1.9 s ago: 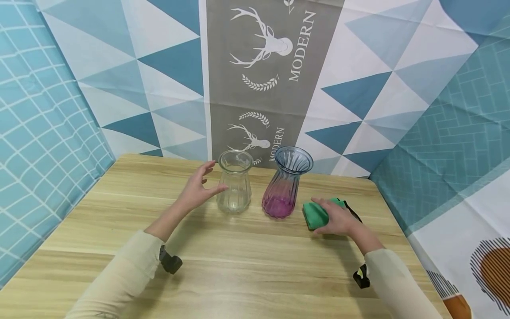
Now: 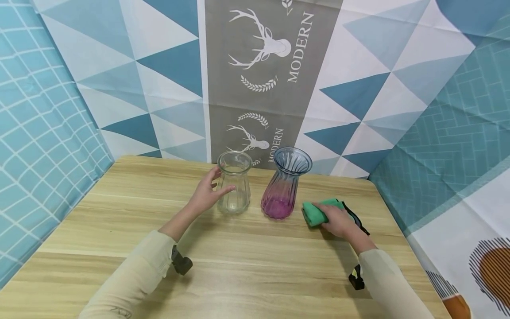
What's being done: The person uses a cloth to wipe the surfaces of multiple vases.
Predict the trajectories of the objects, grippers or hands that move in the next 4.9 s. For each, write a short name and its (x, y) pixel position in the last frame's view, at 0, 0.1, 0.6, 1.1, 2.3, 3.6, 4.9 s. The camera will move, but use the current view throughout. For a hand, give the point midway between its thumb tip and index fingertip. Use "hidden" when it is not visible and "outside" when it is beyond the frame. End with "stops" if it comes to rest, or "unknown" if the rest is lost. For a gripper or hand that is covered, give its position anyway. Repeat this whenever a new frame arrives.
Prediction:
green cleaning cloth: (324, 213) (324, 212) (320, 210) (320, 219) (280, 212) (248, 197) (249, 200)
right hand: (314, 214) (315, 213) (317, 210) (312, 212) (272, 197) (243, 177) (244, 181)

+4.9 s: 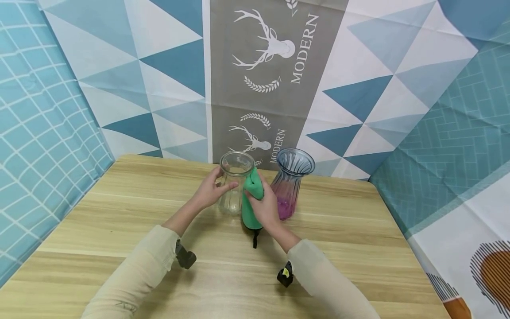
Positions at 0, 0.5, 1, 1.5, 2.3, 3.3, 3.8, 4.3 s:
green cleaning cloth: (253, 201) (254, 204) (256, 215) (258, 199) (258, 209) (259, 202) (257, 203) (259, 215)
right hand: (247, 182) (245, 185) (247, 196) (250, 180) (248, 193) (248, 183) (246, 184) (248, 196)

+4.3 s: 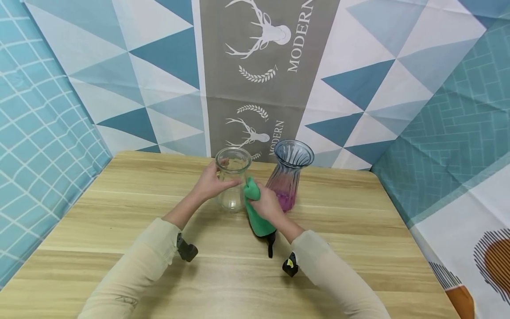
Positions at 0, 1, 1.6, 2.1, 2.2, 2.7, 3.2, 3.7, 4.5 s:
green cleaning cloth: (258, 209) (256, 202) (259, 209) (258, 196) (258, 195) (258, 201) (260, 212) (259, 201) (258, 206)
right hand: (246, 191) (244, 185) (246, 191) (247, 179) (247, 178) (246, 185) (247, 194) (247, 184) (246, 191)

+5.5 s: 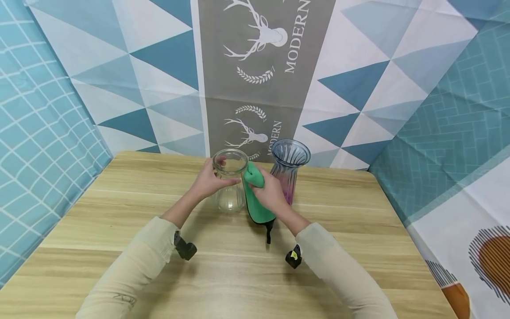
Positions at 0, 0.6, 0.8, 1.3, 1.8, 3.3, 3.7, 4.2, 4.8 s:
green cleaning cloth: (256, 194) (256, 199) (257, 204) (257, 209) (255, 196) (258, 205) (256, 198) (258, 205) (259, 209)
right hand: (246, 176) (243, 182) (244, 188) (244, 191) (245, 179) (246, 190) (244, 180) (244, 189) (246, 193)

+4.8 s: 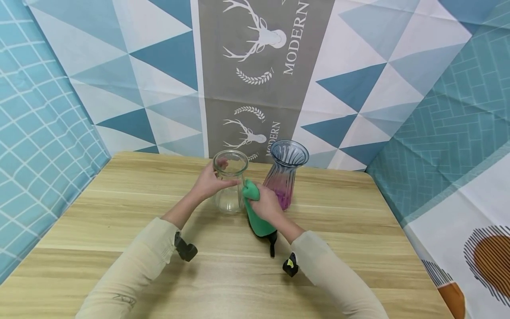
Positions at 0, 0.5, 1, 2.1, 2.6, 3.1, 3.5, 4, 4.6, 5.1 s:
green cleaning cloth: (258, 209) (256, 197) (254, 197) (258, 213) (257, 207) (255, 198) (254, 197) (254, 199) (255, 205) (257, 211)
right hand: (245, 193) (245, 180) (243, 179) (244, 196) (245, 192) (245, 180) (243, 179) (242, 181) (243, 189) (244, 194)

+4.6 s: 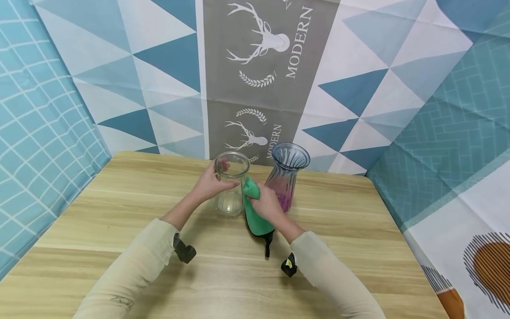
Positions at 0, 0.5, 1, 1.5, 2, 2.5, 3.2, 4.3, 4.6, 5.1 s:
right hand: (244, 191) (245, 196) (245, 185) (242, 180) (241, 178) (242, 193) (243, 184) (242, 182) (241, 183) (242, 189)

